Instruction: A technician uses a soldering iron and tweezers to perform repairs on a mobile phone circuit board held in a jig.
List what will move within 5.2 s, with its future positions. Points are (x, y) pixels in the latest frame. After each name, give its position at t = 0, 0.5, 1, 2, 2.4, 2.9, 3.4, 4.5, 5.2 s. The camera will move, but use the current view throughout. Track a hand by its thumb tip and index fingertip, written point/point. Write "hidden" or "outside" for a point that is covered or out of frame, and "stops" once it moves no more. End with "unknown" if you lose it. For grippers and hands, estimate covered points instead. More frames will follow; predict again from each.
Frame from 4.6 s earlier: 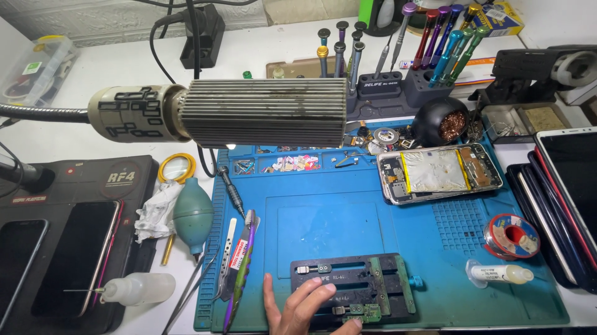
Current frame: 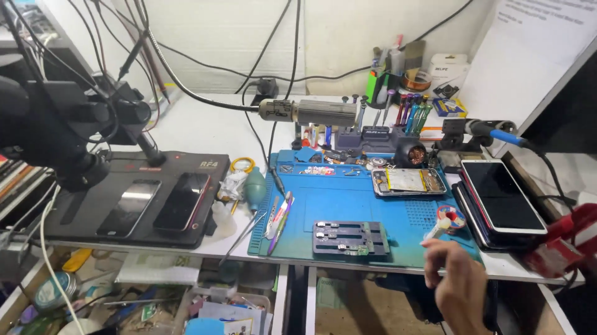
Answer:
metal tweezers: (243, 236) (254, 227) (283, 214) (329, 237) (329, 237) (330, 237) (326, 227) (320, 221) (321, 223)
black circuit board holder jig: (350, 239) (350, 239) (350, 239) (348, 242) (348, 244) (348, 244) (349, 245) (355, 267) (353, 261)
right hand: (456, 252)/(427, 250) (381, 267)/(399, 234) (382, 266)/(397, 233) (355, 265)/(360, 252) (354, 264)/(357, 253) (354, 263)/(360, 247) (354, 266)/(363, 249) (361, 285)/(386, 262) (361, 276)/(369, 264)

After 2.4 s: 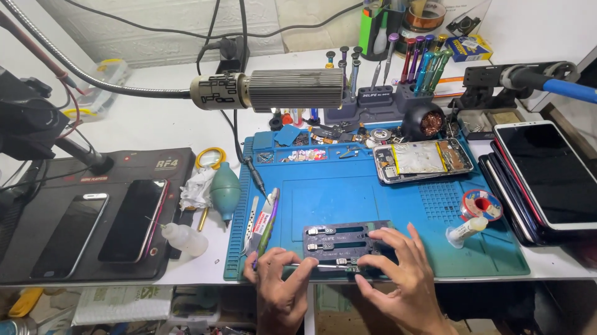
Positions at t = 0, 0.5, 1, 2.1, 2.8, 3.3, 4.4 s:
metal tweezers: (319, 266) (319, 268) (313, 253) (307, 237) (308, 240) (308, 239) (311, 242)
black circuit board holder jig: (349, 246) (349, 247) (350, 246) (361, 263) (358, 259) stops
left hand: (300, 276)/(314, 261) (299, 275)/(313, 263) (297, 273)/(310, 259) (321, 262)/(316, 259) stops
right hand: (358, 276)/(361, 264) (358, 275)/(363, 257) (358, 278)/(368, 257) (368, 286)/(398, 258) (368, 280)/(376, 265) (361, 279)/(363, 272) (364, 279)/(391, 252)

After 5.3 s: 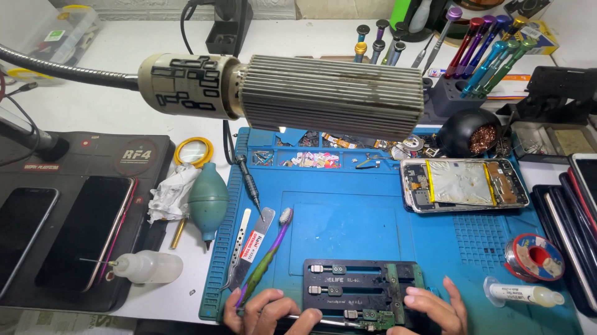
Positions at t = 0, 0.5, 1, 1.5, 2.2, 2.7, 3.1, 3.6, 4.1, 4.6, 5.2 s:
left hand: (324, 314)/(320, 312) (325, 315)/(321, 314) (317, 312)/(319, 315) (321, 313)/(318, 314) (316, 312)/(317, 310) (318, 314)/(317, 311) (319, 314)/(317, 311) (318, 313)/(315, 312) (315, 311)/(313, 310) (317, 314)/(316, 310) (313, 316)/(313, 313)
right hand: (384, 329)/(399, 310) (367, 326)/(406, 301) (391, 333)/(388, 328) (366, 327)/(376, 319) (368, 324)/(403, 300) (368, 323)/(408, 299) (370, 328)/(385, 312) (367, 326)/(372, 318) (367, 328)/(372, 318) (365, 328)/(396, 302) (382, 330)/(382, 318)

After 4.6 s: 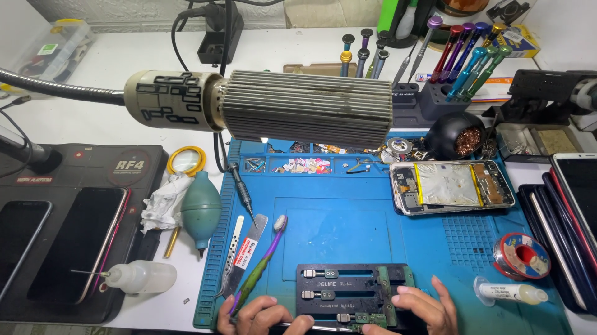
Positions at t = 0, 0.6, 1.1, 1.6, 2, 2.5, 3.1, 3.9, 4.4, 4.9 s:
right hand: (360, 330)/(389, 303) (377, 332)/(377, 319) (367, 329)/(391, 309) outside/(399, 299) (363, 328)/(399, 300) (363, 330)/(399, 300) (361, 326)/(400, 298) (363, 327)/(398, 299) stops

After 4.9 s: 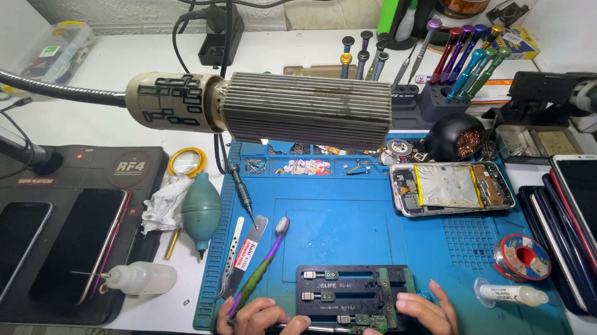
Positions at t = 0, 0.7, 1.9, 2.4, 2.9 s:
metal tweezers: (316, 329) (315, 329) (314, 330) (309, 327) (268, 285)
black circuit board holder jig: (354, 298) (352, 298) (352, 299) (353, 308) (358, 318)
left hand: (303, 319)/(302, 318) (301, 317)/(303, 318) (302, 319)/(300, 321) (295, 326)/(299, 320) (259, 311)/(262, 293)
right hand: (365, 331)/(401, 301) (369, 331)/(370, 323) outside/(378, 326) outside outside

